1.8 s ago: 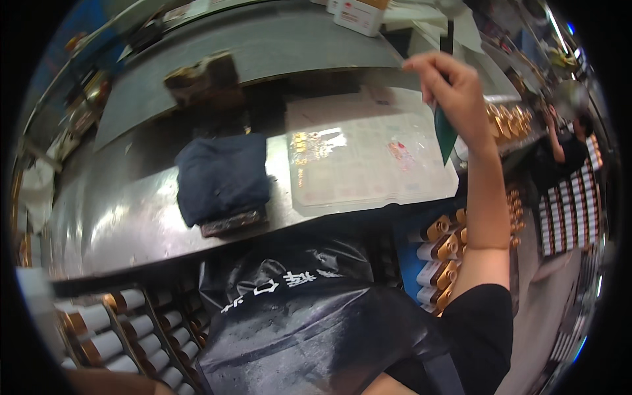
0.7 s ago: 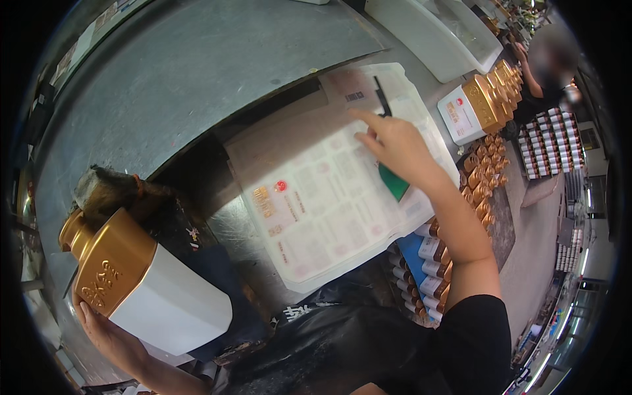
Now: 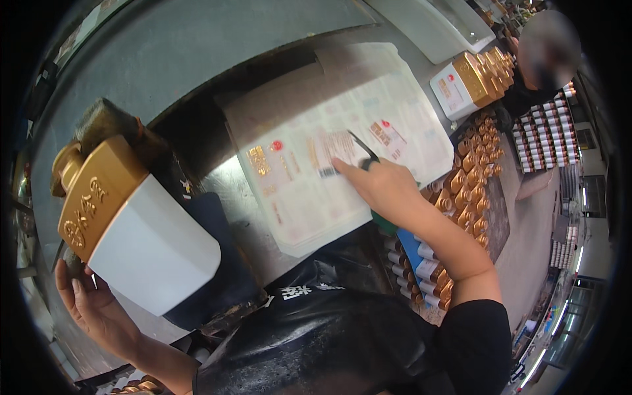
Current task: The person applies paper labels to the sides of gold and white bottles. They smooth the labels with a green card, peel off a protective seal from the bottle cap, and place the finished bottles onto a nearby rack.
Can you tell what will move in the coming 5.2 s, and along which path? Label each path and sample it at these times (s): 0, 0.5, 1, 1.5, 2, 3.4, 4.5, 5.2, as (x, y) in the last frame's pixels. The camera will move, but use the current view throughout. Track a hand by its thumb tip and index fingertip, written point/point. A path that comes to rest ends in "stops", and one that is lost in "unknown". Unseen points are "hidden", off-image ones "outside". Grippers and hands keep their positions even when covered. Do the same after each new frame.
text label with barcode: (331, 153) (360, 181) (381, 186) (341, 213) (144, 255) (152, 259) (145, 262) (147, 263)
green card: (383, 221) (391, 229) (401, 239) (413, 253) (223, 284) (267, 302) (247, 287) (244, 287)
black metal blade tool: (363, 149) (402, 196) (414, 209) (375, 164) (233, 328) (214, 199) (180, 140) (179, 132)
left hand: (74, 281)/(63, 253) (85, 300)/(70, 273) (85, 309)/(66, 283) (190, 294)/(199, 286) (189, 298)/(99, 238) (159, 288)/(77, 231) (134, 296)/(75, 226) (140, 291)/(78, 228)
right hand: (360, 183)/(341, 163) (378, 219)/(374, 190) (396, 203)/(385, 198) (362, 201)/(350, 202) (202, 281)/(176, 274) (208, 251)/(174, 158) (183, 252)/(162, 144) (182, 252)/(167, 148)

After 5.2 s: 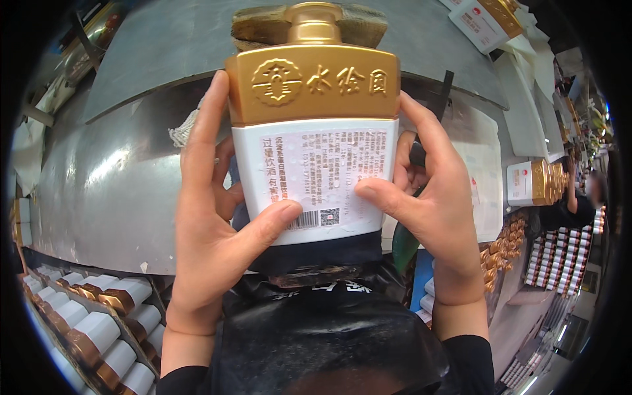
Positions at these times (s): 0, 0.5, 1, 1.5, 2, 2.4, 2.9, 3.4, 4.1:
green card: (404, 247) (405, 246) (405, 247) (404, 243) (469, 204) (482, 159) (366, 231) (373, 180) (250, 289)
black metal blade tool: (439, 104) (443, 104) (441, 102) (438, 102) (460, 135) (567, 134) (503, 227) (493, 215) (357, 331)
left hand: (308, 203)/(221, 85) (312, 215)/(226, 90) (314, 214)/(220, 86) (297, 210)/(224, 84) (296, 213)/(232, 98) (297, 210)/(235, 100) (299, 212)/(233, 104) (290, 214)/(241, 104) (201, 189)/(203, 131)
right hand: (356, 190)/(388, 98) (356, 189)/(390, 102) (358, 185)/(387, 99) (359, 176)/(384, 94) (468, 109)/(417, 95) (481, 153)/(502, 108) (392, 233)/(376, 238) (393, 225)/(377, 228) (316, 204)/(290, 193)

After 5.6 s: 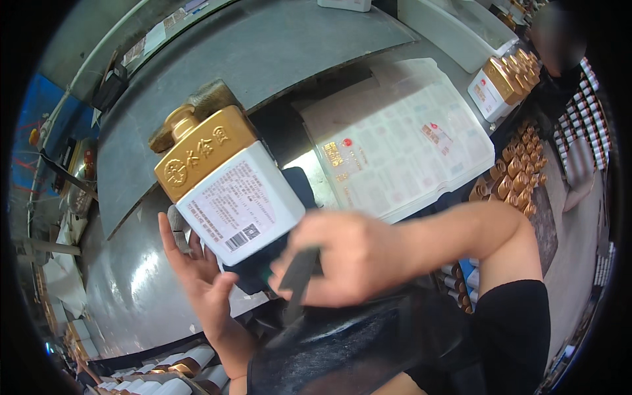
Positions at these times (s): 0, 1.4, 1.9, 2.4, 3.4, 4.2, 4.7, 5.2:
label with red logo: (344, 158) (400, 190) (405, 195) (337, 150) (226, 211) (227, 215) (229, 216) (240, 207)
green card: (269, 276) hidden hidden (418, 199) (329, 225) (325, 236) (332, 282) (332, 261)
black metal blade tool: (299, 279) (441, 206) (445, 197) (405, 74) (290, 100) (295, 112) (355, 179) (316, 238)
left hand: (232, 263)/(166, 213) (239, 240)/(161, 206) (226, 250)/(142, 203) (250, 276)/(258, 262) (221, 214)/(164, 174) (228, 227)/(163, 179) (218, 238)/(214, 204) (222, 230)/(234, 194)
right hand: (300, 271)/(286, 272) (415, 222)/(412, 197) (425, 209)/(421, 203) (375, 151)/(359, 144) (272, 191)/(266, 118) (281, 211)/(269, 130) (319, 232)/(290, 203) (310, 280)/(293, 266)

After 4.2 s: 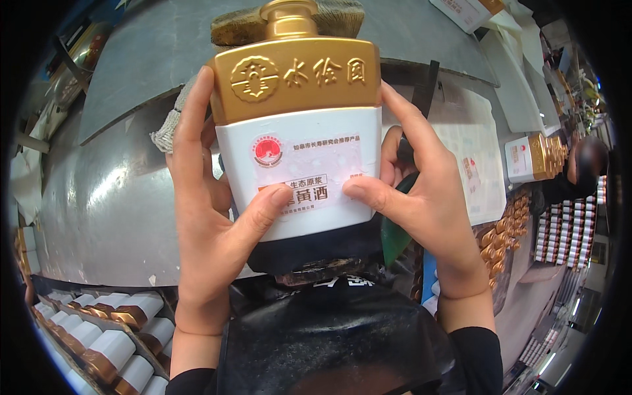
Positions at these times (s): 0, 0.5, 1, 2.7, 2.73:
label with red logo: (307, 173) (308, 172) (307, 162) stops
green card: (395, 237) (392, 290) (365, 257) stops
black metal blade tool: (425, 94) (461, 195) (357, 227) stops
left hand: (295, 188)/(206, 81) (269, 198)/(278, 146) (262, 183)/(300, 143) (269, 190)/(322, 158) (270, 190)/(322, 158)
right hand: (351, 188)/(374, 90) (391, 231)/(378, 186) (332, 270)/(322, 251) (324, 269)/(315, 252) (324, 269)/(315, 252)

